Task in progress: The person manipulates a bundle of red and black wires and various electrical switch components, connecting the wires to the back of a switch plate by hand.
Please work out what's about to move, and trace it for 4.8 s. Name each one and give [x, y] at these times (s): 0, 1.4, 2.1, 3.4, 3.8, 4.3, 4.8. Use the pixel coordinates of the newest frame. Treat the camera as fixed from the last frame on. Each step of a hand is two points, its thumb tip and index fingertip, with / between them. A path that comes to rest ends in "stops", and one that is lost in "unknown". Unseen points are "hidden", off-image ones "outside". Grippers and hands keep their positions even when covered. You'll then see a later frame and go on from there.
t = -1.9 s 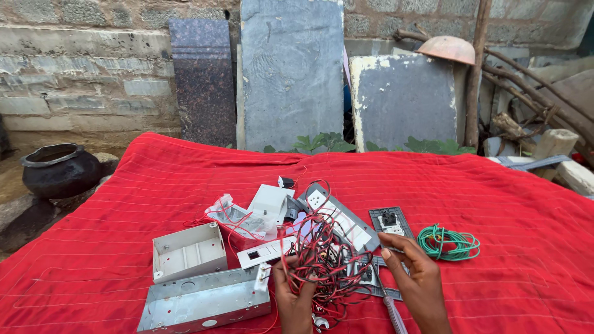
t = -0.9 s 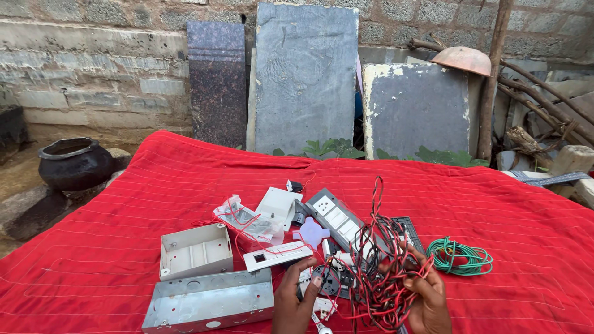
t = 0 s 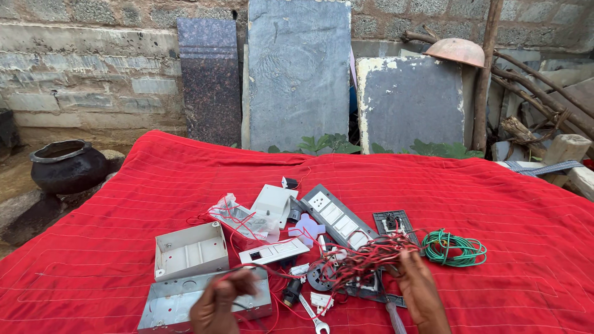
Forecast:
tangled bundle of red and black wires: [369, 260] [390, 265] [359, 269] [344, 280] [397, 263] [433, 248] [407, 252]
left hand: [224, 284]/[241, 273] [121, 308]/[146, 291] [345, 288]/[336, 269] [326, 280]/[325, 272] [319, 287]/[320, 269] [339, 331]/[333, 299] [305, 265]/[279, 243]
right hand: [409, 251]/[399, 246] [423, 252]/[427, 249] [385, 260]/[384, 255] [343, 296]/[351, 255] [416, 257]/[422, 244] [474, 256]/[462, 248] [446, 259]/[445, 251]

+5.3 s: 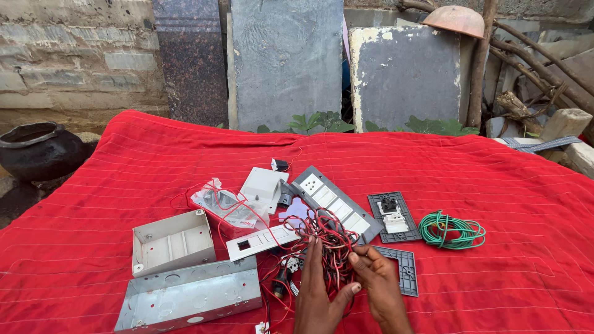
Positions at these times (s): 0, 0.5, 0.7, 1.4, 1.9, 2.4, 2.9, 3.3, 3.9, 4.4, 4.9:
tangled bundle of red and black wires: [327, 252] [331, 263] [332, 264] [331, 268] [329, 268] [323, 271] [330, 274] [351, 267] [348, 271] [336, 271] [335, 278]
left hand: [354, 285]/[315, 240] [322, 278]/[320, 251] [326, 283]/[323, 256] [315, 265]/[314, 257] [313, 262]/[313, 253] [306, 259]/[316, 246] [322, 273]/[316, 246] [331, 287]/[340, 270] [354, 294]/[340, 258] [330, 276]/[323, 256] [318, 265]/[316, 255]
right hand: [353, 255]/[350, 252] [363, 254]/[360, 251] [367, 247]/[362, 249] [364, 251]/[358, 248] [357, 258]/[351, 252] [330, 276]/[328, 264] [340, 263]/[342, 246] [372, 253]/[373, 236] [366, 254]/[357, 246] [349, 268]/[346, 247] [353, 262]/[363, 250]

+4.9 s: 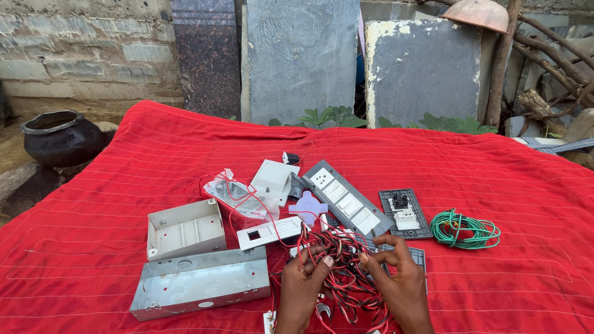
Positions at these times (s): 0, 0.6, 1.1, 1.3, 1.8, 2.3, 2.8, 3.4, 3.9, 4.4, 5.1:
left hand: [329, 260]/[327, 251] [337, 265]/[331, 250] [346, 268]/[332, 249] [354, 272]/[333, 244] [335, 271]/[334, 246] [342, 269]/[338, 253] [331, 260]/[323, 253] [338, 263]/[331, 260] [333, 259]/[326, 262] [336, 261]/[328, 261] [330, 257]/[324, 264]
right hand: [365, 259]/[375, 248] [349, 267]/[350, 255] [362, 259]/[357, 270] [359, 265]/[358, 262] [359, 281]/[352, 274] [350, 278]/[360, 274] [356, 276]/[352, 272] [351, 275]/[362, 279] [357, 270]/[355, 278] [346, 274]/[356, 283] [354, 273]/[351, 287]

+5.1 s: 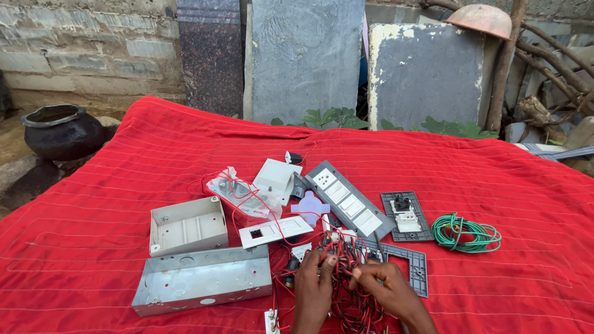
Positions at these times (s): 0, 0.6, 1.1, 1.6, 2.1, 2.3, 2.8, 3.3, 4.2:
tangled bundle of red and black wires: [348, 280] [349, 281] [355, 280] [350, 282] [347, 272] [345, 271] [344, 268] [348, 264] [350, 257]
left hand: [332, 255]/[327, 262] [336, 257]/[329, 260] [358, 274]/[340, 255] [336, 262]/[335, 257] [311, 249]/[314, 254] [308, 249]/[313, 251] [321, 252]/[325, 255] [330, 259]/[331, 257] [343, 270]/[333, 259]
right hand: [356, 272]/[353, 285] [355, 270]/[360, 286] [374, 253]/[368, 267] [362, 267]/[360, 266] [415, 240]/[411, 229] [402, 273]/[394, 257] [348, 279]/[357, 237] [357, 262]/[369, 238] [361, 276]/[358, 262]

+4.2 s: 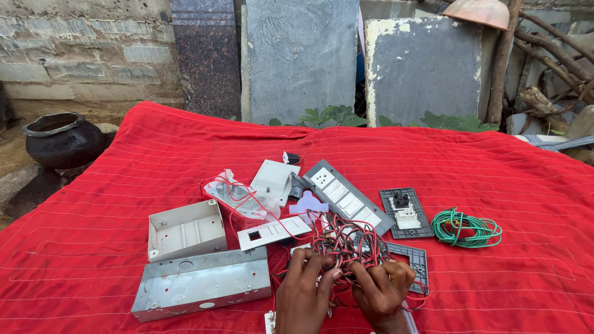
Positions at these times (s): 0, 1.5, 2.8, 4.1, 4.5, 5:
tangled bundle of red and black wires: [345, 258] [346, 279] [349, 279] [350, 283] stops
left hand: [339, 271]/[328, 260] [339, 268]/[333, 265] [331, 293]/[332, 280] [351, 292]/[342, 257] [340, 288]/[340, 263] [357, 288]/[344, 256]
right hand: [357, 276]/[354, 262] [356, 282]/[357, 266] [361, 286]/[355, 278] [352, 270]/[352, 267] [343, 283]/[346, 277] [366, 263]/[359, 253]

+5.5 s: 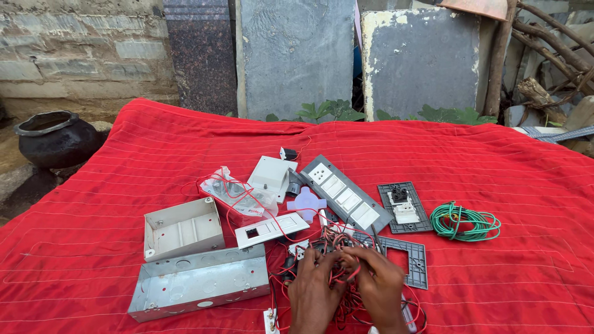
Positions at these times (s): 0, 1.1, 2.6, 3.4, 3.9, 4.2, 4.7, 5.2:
left hand: [342, 284]/[338, 252] [348, 279]/[345, 245] [335, 269]/[328, 270] [328, 268]/[325, 257] [321, 287]/[327, 272] [328, 287]/[328, 275] [336, 268]/[324, 267] [315, 245]/[320, 249]
right hand: [356, 259]/[348, 247] [357, 276]/[352, 264] [370, 275]/[361, 268] [395, 252]/[389, 254] [393, 274]/[394, 274] [376, 290]/[369, 282] [348, 284]/[349, 260] [359, 283]/[359, 275]

